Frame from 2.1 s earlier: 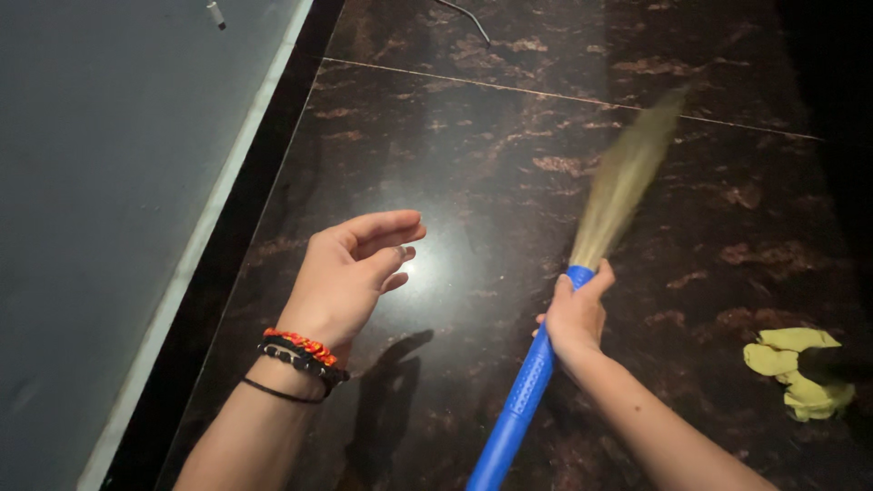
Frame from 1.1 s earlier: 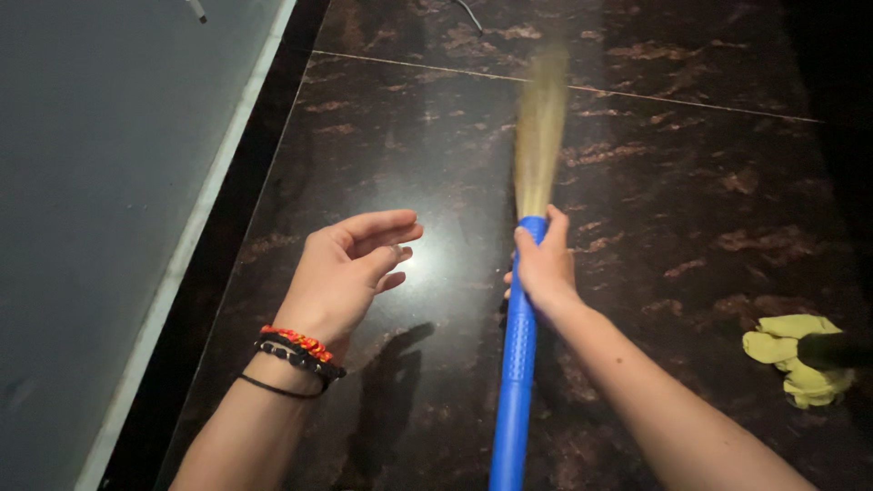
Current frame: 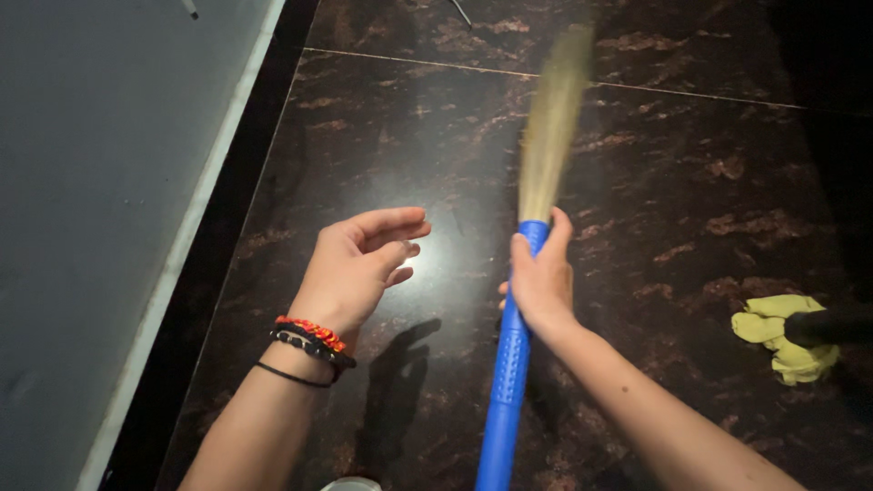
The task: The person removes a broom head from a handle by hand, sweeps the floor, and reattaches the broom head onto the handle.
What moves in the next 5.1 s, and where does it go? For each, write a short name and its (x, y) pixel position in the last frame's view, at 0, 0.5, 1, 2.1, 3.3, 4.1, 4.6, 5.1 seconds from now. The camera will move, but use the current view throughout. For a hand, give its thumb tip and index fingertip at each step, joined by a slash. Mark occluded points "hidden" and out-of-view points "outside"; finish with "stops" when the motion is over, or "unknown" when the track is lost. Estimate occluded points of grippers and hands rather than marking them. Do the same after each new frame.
grass broom with blue handle: (529, 252) (490, 248) (549, 241) (407, 214) (527, 211) (408, 219) (409, 204) (457, 183)
left hand: (404, 249)/(420, 215) (396, 243)/(410, 213) (394, 244)/(409, 211) (352, 230)/(366, 198) (349, 217)/(363, 195) (341, 209)/(354, 184) (301, 195)/(313, 174) (332, 162)/(339, 129)
right hand: (519, 239)/(555, 210) (477, 231)/(505, 199) (536, 214)/(565, 181) (379, 196)/(388, 152) (507, 180)/(534, 146) (390, 207)/(405, 159) (380, 190)/(395, 142) (414, 147)/(427, 96)

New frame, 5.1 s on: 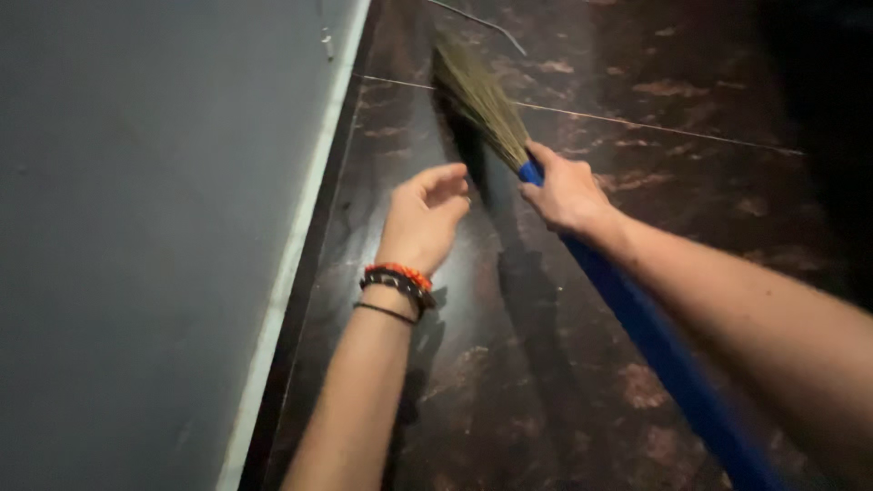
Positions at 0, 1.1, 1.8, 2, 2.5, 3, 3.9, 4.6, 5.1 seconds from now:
grass broom with blue handle: (562, 218) (533, 181) (559, 141) (568, 140) (589, 129) (655, 93) (466, 87) (489, 100) (530, 87)
left hand: (463, 199)/(465, 167) (458, 94)/(456, 66) (492, 67)/(490, 41) (508, 47)/(506, 11) (513, 14)/outside (535, 19)/outside outside outside outside
right hand: (525, 184)/(533, 136) (502, 160)/(500, 120) (538, 120)/(538, 88) (547, 122)/(549, 90) (571, 112)/(572, 75) (635, 78)/(630, 41) (457, 67)/(458, 53) (478, 79)/(492, 59) (524, 62)/(533, 54)

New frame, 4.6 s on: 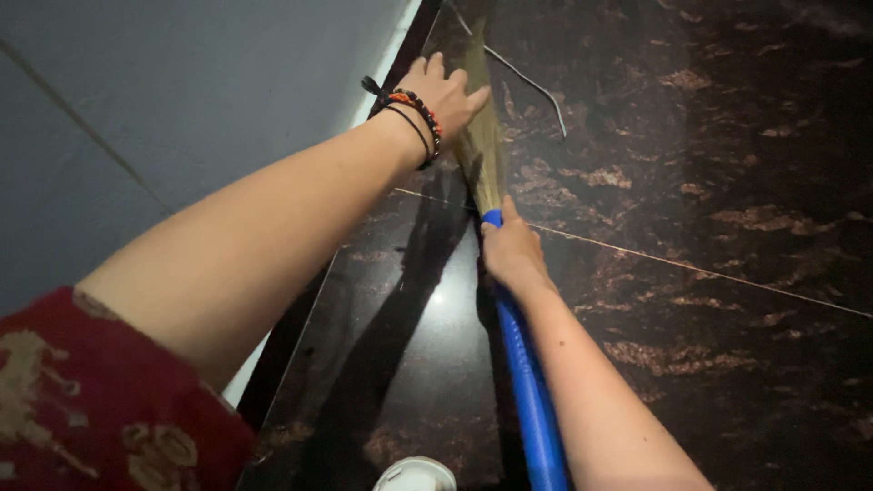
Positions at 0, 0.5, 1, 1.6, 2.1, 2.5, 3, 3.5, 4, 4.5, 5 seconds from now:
grass broom with blue handle: (499, 248) (551, 244) (496, 241) (500, 240) (504, 237) (501, 238) (542, 237) (562, 246) (494, 232) (504, 253) (531, 281)
left hand: (457, 116)/(485, 91) (500, 132)/(535, 98) (516, 118)/(561, 86) (464, 66)/(493, 41) (404, 71)/(439, 31) (392, 75)/(403, 59) (438, 163)/(466, 115) (515, 198)/(493, 179) (492, 185)/(500, 199) (495, 210)/(504, 228) (522, 227)/(535, 240)
right hand: (486, 225)/(512, 194) (544, 219)/(564, 199) (488, 220)/(502, 207) (490, 229)/(510, 194) (495, 231)/(514, 195) (493, 235)/(511, 200) (528, 224)/(553, 193) (553, 225)/(575, 199) (501, 201)/(510, 176) (510, 223)/(507, 207) (541, 234)/(542, 224)

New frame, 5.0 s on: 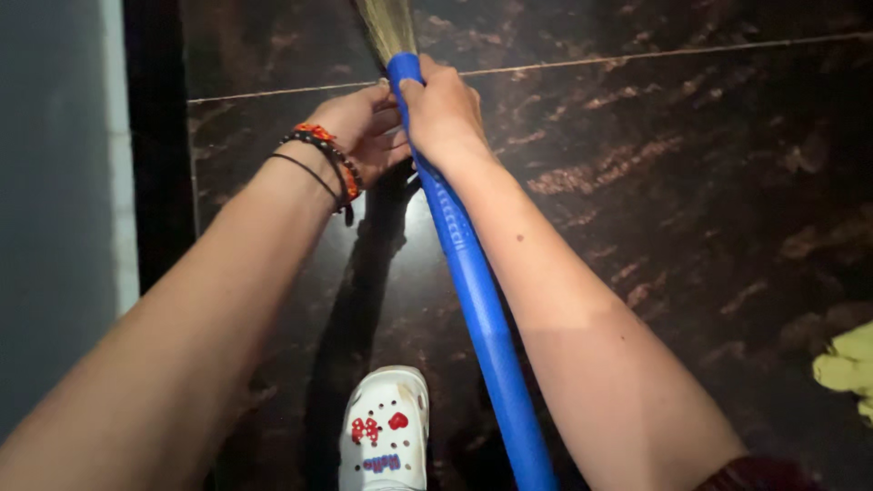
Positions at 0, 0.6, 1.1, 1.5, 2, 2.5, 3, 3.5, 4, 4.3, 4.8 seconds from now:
grass broom with blue handle: (423, 143) (421, 123) (390, 108) (400, 107) (465, 103) (509, 108) (548, 94) (478, 93) (536, 99) (567, 109) (540, 84)
left hand: (387, 81)/(410, 93) (405, 62)/(424, 78) (385, 88)/(391, 69) (405, 102)/(409, 93) (471, 115)/(470, 70) (525, 124)/(525, 76) (541, 120)/(546, 76) (451, 106)/(468, 115) (455, 103)/(468, 95) (461, 95)/(468, 67) (459, 88)/(460, 58)
right hand: (407, 80)/(407, 68) (420, 56)/(422, 77) (374, 34)/(368, 13) (387, 69)/(404, 45) (452, 51)/outside (507, 65)/(542, 11) (550, 40)/outside (472, 52)/(501, 2) (534, 60)/(561, 17) (569, 64)/(602, 24) (538, 37)/outside

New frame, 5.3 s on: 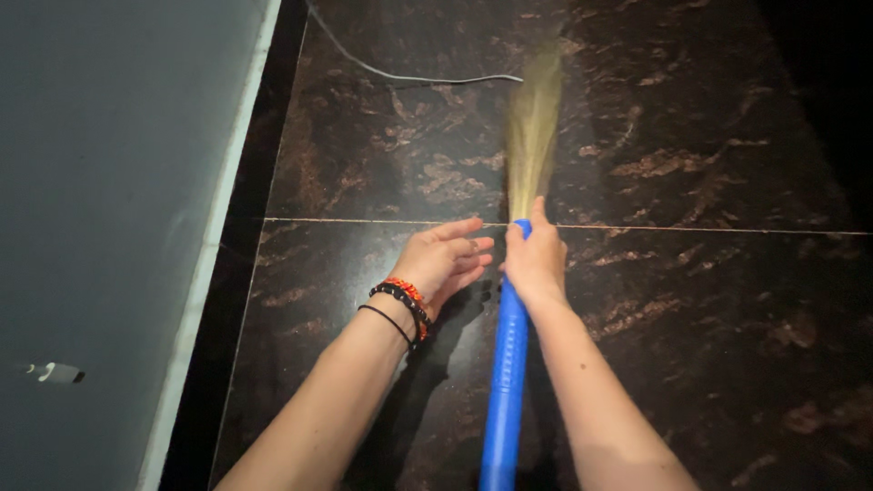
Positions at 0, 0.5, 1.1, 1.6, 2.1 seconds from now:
grass broom with blue handle: (518, 256) (581, 274) (538, 272) (471, 248) (449, 232)
left hand: (473, 245)/(479, 223) (479, 252)/(488, 230) (479, 262)/(492, 244) (463, 242)/(475, 229) (447, 207)/(450, 205)
right hand: (514, 228)/(539, 198) (577, 248)/(604, 216) (539, 219)/(569, 187) (463, 189)/(490, 155) (441, 189)/(410, 173)

